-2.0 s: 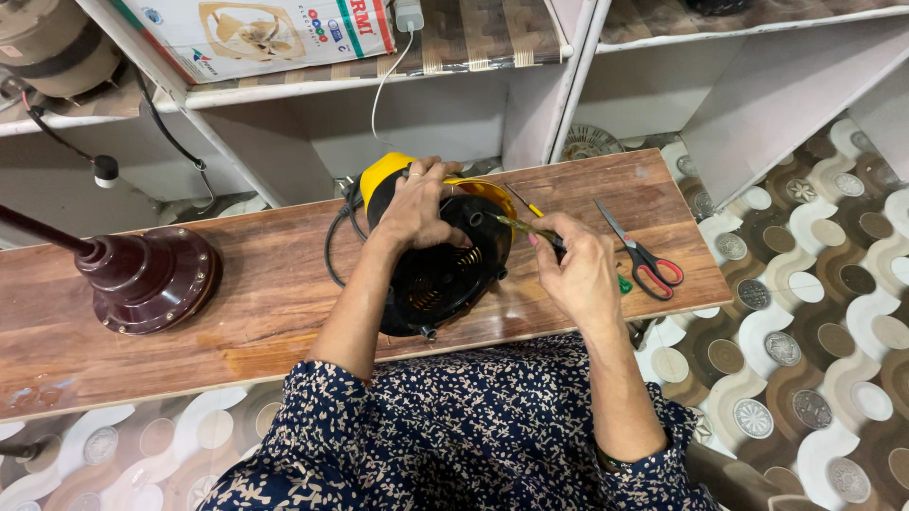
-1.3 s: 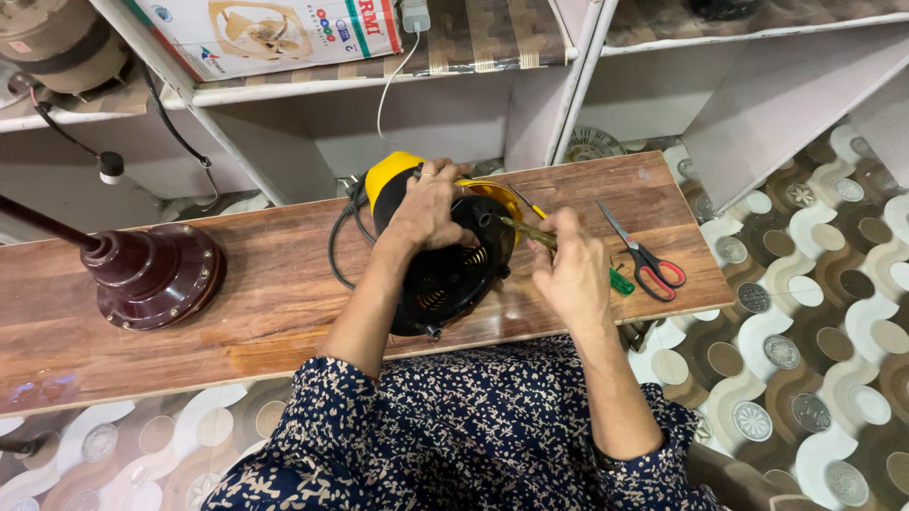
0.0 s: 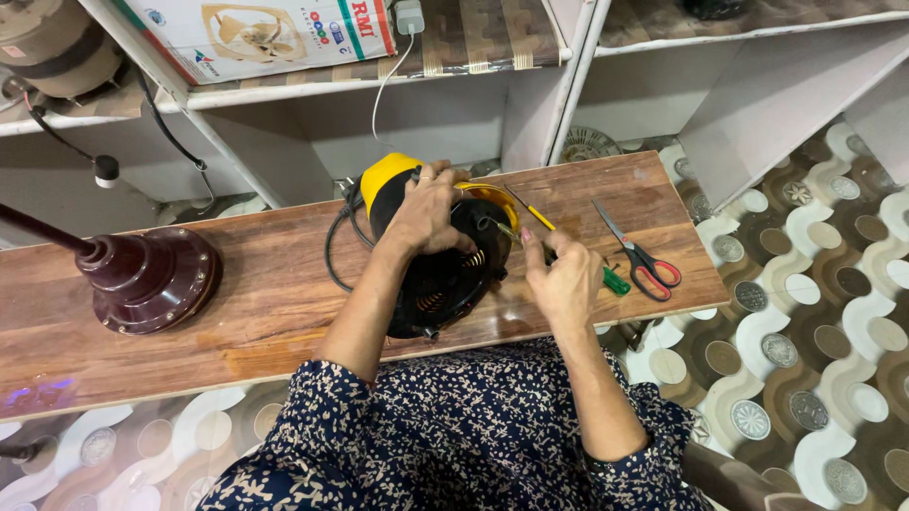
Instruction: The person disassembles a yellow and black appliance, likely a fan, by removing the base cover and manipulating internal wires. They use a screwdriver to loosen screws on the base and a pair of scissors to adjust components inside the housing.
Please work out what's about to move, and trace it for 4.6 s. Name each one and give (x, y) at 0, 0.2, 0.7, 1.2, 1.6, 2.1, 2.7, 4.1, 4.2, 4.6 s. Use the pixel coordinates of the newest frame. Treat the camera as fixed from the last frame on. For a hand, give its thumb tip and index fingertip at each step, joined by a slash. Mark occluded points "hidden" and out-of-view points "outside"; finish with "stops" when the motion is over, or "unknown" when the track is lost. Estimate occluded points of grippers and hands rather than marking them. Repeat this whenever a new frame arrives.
left hand: (470, 255)/(470, 197) (470, 256)/(471, 199) (470, 256)/(470, 198) (471, 255)/(467, 192) (468, 254)/(468, 194) (470, 255)/(469, 189) (467, 255)/(473, 182) (469, 255)/(470, 182) (470, 253)/(472, 178) (469, 253)/(471, 173)

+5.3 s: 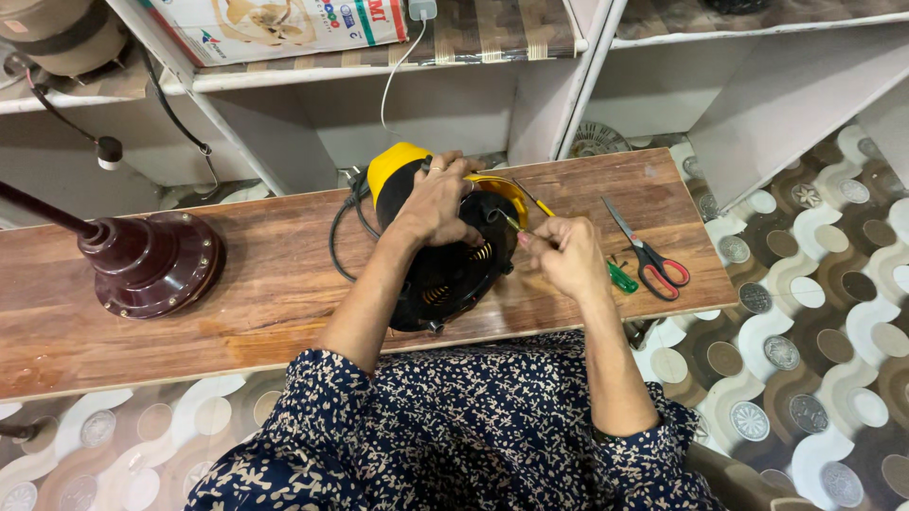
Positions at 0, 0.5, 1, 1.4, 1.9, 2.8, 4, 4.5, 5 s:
amber screwdriver with black end: (535, 238) (535, 239) (531, 238) (537, 241) (550, 281) hidden (555, 286) (555, 286) hidden
left hand: (476, 245)/(480, 166) (479, 244)/(479, 167) (479, 245)/(480, 169) (479, 246)/(479, 190) (481, 242)/(485, 191) (490, 232)/(483, 185) (479, 229)/(479, 159) (480, 249)/(479, 161) (477, 256)/(479, 156)
right hand: (521, 234)/(529, 247) (530, 242)/(539, 233) (515, 238)/(528, 234) (531, 236)/(537, 249) (538, 258)/(555, 248) (498, 206)/(509, 200) (492, 193)/(507, 189) stops

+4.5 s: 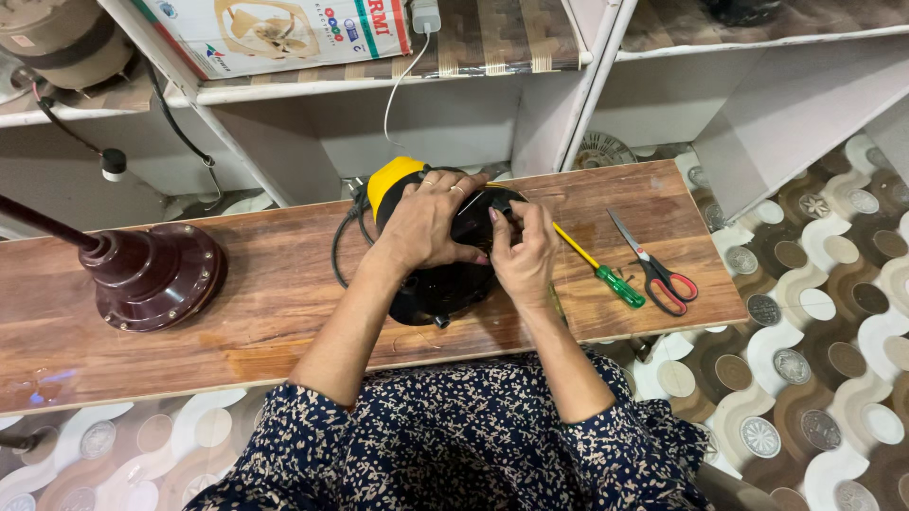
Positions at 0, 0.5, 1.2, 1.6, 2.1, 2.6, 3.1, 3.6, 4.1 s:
left hand: (481, 264)/(481, 174) (478, 270)/(481, 170) (465, 261)/(475, 172) (460, 265)/(473, 178) (460, 263)/(472, 179) (453, 277)/(474, 196) (453, 269)/(473, 187) (455, 264)/(475, 179) (453, 263)/(475, 177)
right hand: (496, 211)/(512, 205) (496, 204)/(512, 203) (501, 228)/(517, 198) (492, 238)/(521, 202) (490, 241)/(526, 195) (481, 258)/(520, 197) (489, 245)/(517, 200) stops

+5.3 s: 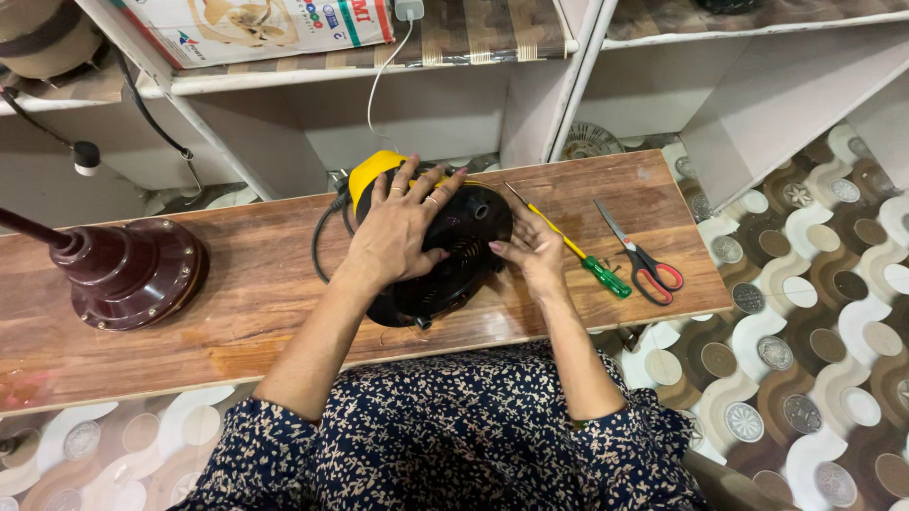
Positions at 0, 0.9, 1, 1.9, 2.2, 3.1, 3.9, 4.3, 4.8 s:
left hand: (442, 257)/(461, 170) (444, 251)/(457, 168) (445, 248)/(457, 166) (463, 257)/(465, 175) (458, 245)/(461, 168) (454, 242)/(400, 167) (458, 251)/(435, 169) (468, 247)/(443, 178) (449, 255)/(443, 175)
right hand: (490, 247)/(508, 205) (482, 250)/(511, 205) (482, 252)/(510, 206) (494, 238)/(509, 197) (480, 250)/(505, 201) (480, 243)/(510, 201) (483, 251)/(511, 209) (480, 286)/(503, 230) (479, 276)/(490, 230)

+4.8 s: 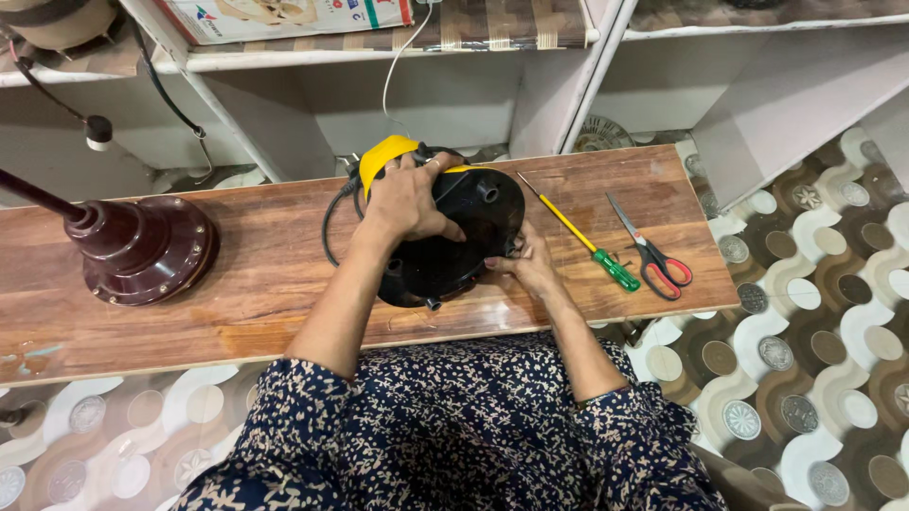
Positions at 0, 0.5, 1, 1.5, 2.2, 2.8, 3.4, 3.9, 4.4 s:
amber screwdriver with black end: hidden hidden (576, 233) (536, 227) (529, 225) (527, 226) (528, 225) (532, 220) (535, 209)
left hand: (459, 240)/(455, 160) (457, 240)/(457, 161) (468, 237)/(450, 163) (476, 232)/(445, 161) (474, 234)/(449, 160) (473, 234)/(448, 161) (472, 235)/(446, 161) (473, 233)/(452, 160) (472, 224)/(450, 158)
right hand: (486, 264)/(499, 217) (518, 298)/(542, 260) (569, 231)/(574, 223) (529, 228)/(536, 212) (526, 233)/(527, 221) (526, 232)/(527, 223) (522, 229)/(524, 216) (517, 215)/(531, 208) (518, 203)/(527, 205)

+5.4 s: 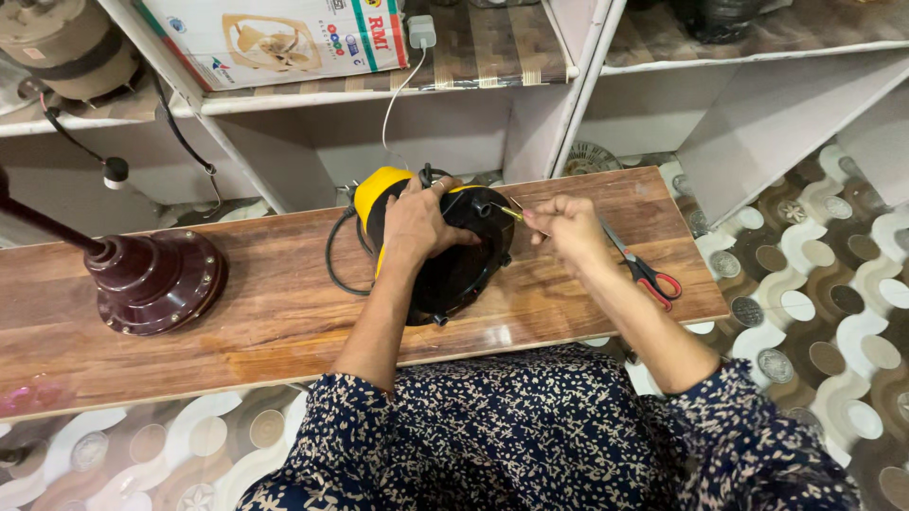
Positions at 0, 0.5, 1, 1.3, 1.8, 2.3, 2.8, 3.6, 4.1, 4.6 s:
amber screwdriver with black end: (531, 221) (520, 224) (521, 223) (521, 221) (522, 221) (529, 226) (516, 222) (517, 222) (537, 239) (531, 244)
right hand: (526, 211)/(532, 218) (536, 243)/(535, 234) (522, 227)/(535, 210) (514, 222)/(523, 224) (538, 250)/(535, 228) (521, 212)/(525, 223) (529, 242)/(523, 224) (527, 242)/(524, 229) (517, 216)/(516, 221) (515, 236)/(502, 223)

